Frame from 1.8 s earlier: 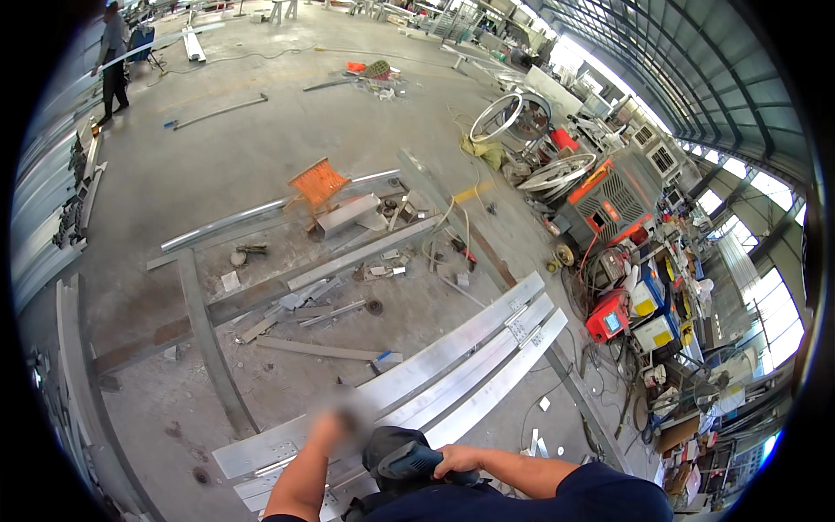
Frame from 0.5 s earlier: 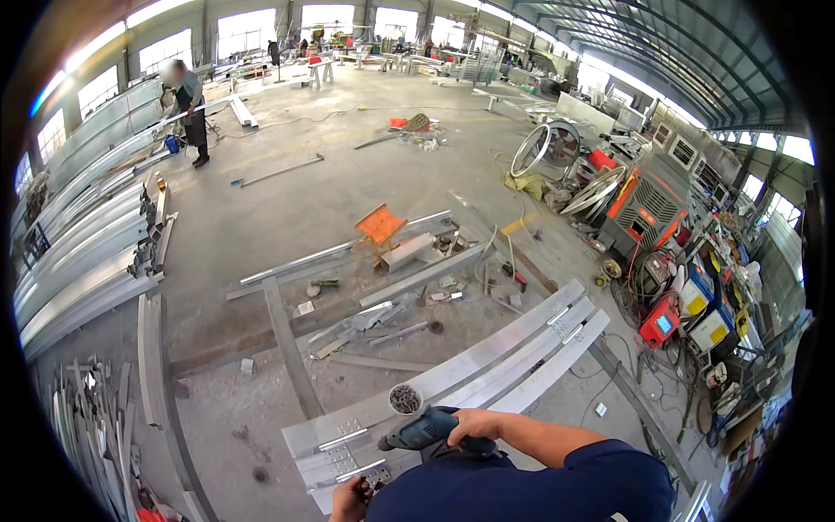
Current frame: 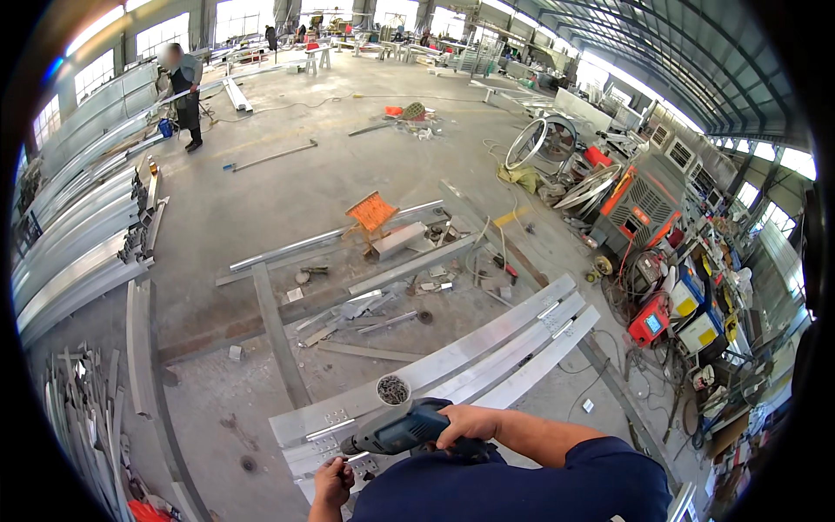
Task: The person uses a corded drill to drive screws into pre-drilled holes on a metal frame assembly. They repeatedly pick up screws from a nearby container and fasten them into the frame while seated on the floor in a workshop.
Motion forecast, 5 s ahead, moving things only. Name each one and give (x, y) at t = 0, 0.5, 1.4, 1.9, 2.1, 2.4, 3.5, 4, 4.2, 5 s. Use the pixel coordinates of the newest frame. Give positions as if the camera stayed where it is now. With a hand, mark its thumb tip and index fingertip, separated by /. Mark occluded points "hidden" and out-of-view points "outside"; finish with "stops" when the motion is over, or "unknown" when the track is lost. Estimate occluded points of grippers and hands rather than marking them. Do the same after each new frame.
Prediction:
blue and gray corded drill: (404, 432) (405, 436) (400, 443) (402, 442) (401, 442) (407, 437) (407, 436) (404, 437) (404, 437) (378, 456)
left hand: (339, 458)/(345, 459) (338, 460)/(345, 461) (334, 466)/(338, 468) (340, 471)/(342, 470) (348, 470)/(350, 467) (340, 463)/(344, 463) (341, 459)/(350, 464) (333, 456)/(344, 460) (333, 455)/(344, 461) (368, 467)/(376, 472)
right hand: (439, 446)/(427, 441) (437, 449)/(426, 445) (432, 454)/(421, 451) (439, 454)/(428, 449) (447, 452)/(433, 447) (457, 448)/(444, 443) (456, 446)/(440, 440) (453, 448)/(440, 442) (450, 448)/(439, 442) (405, 453)/(386, 439)

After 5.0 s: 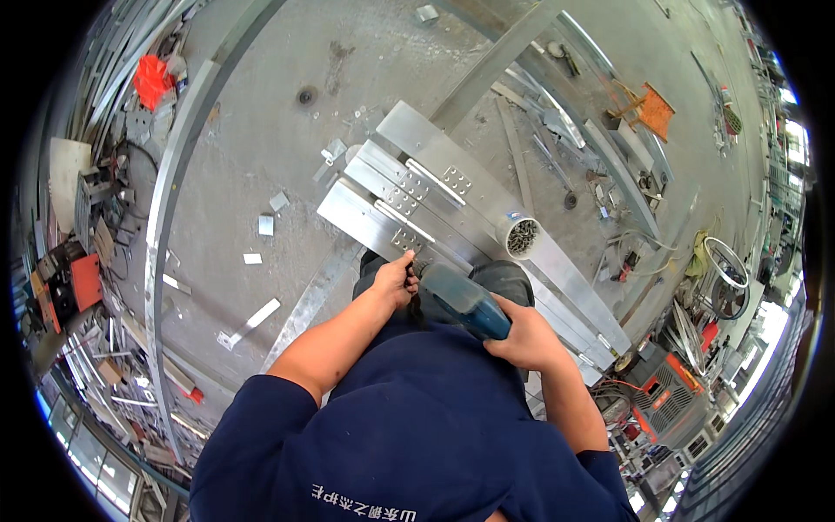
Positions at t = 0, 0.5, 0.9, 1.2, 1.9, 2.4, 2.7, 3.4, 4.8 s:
blue and gray corded drill: (463, 300) (431, 285) (428, 282) (428, 281) (429, 282) (429, 283) (427, 288) (420, 282) (421, 283)
left hand: (412, 249)/(411, 262) (413, 244)/(421, 248) (413, 243)/(420, 245) (413, 243)/(420, 245) (402, 247)/(409, 248) (430, 247)/(434, 277) (423, 257)/(432, 271) (415, 251)/(429, 266) (418, 252)/(430, 267)
right hand: (490, 342)/(489, 297) (458, 325)/(454, 281) (456, 317)/(451, 273) (457, 315)/(451, 273) (455, 317)/(452, 274) (455, 307)/(452, 273) (454, 308)/(450, 277) (447, 296)/(445, 272) (447, 292)/(446, 270)

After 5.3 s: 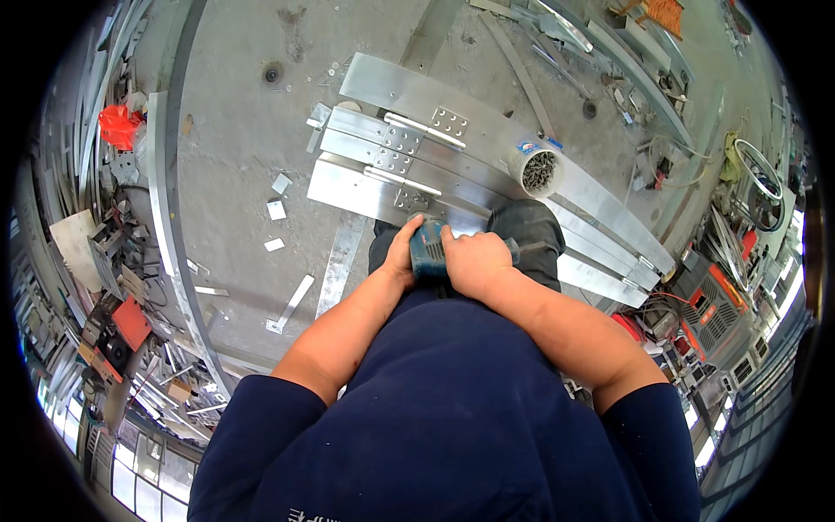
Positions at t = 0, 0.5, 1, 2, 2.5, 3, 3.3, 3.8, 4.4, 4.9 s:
blue and gray corded drill: (429, 248) (428, 243) (428, 237) (514, 318) (526, 344) (523, 338) (518, 339) (512, 326) (441, 280) (432, 253)
left hand: (418, 213)/(436, 226) (414, 212)/(435, 225) (403, 213)/(411, 228) (404, 195)/(404, 200) (400, 212)/(403, 208) (386, 194)/(385, 199) (381, 181)/(374, 181) (366, 168)/(373, 186) (390, 186)/(402, 186) (411, 197)/(422, 199)
right hand: (458, 258)/(454, 233) (454, 251)/(446, 224) (457, 255)/(453, 227) (521, 372)/(523, 332) (521, 386)/(522, 359) (520, 379)/(520, 348) (519, 382)/(517, 352) (514, 370)/(511, 336) (475, 308)/(468, 266) (470, 286)/(457, 241)

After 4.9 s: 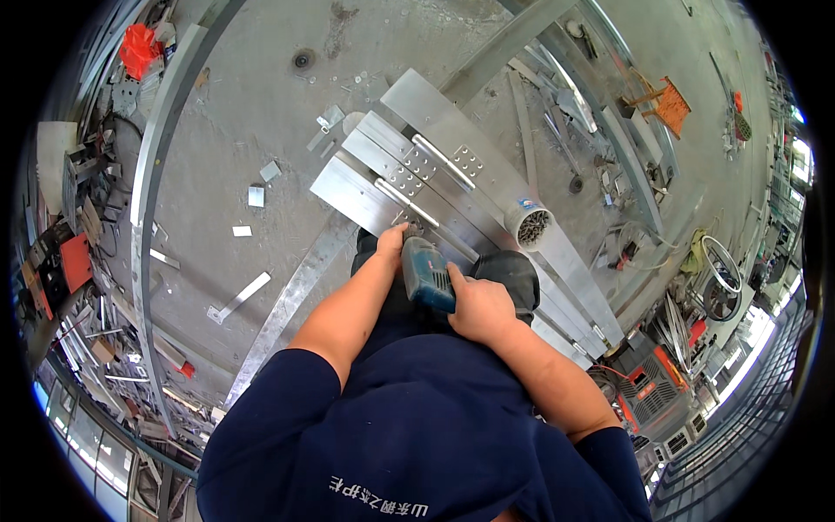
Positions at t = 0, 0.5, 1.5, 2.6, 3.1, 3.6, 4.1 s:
left hand: (404, 220)/(413, 225) (406, 219)/(413, 220) (419, 237)/(426, 256) (413, 233)/(424, 248) unknown
right hand: (456, 315)/(453, 269) (454, 305)/(451, 259) (446, 294)/(444, 260) (444, 281)/(443, 256) stops

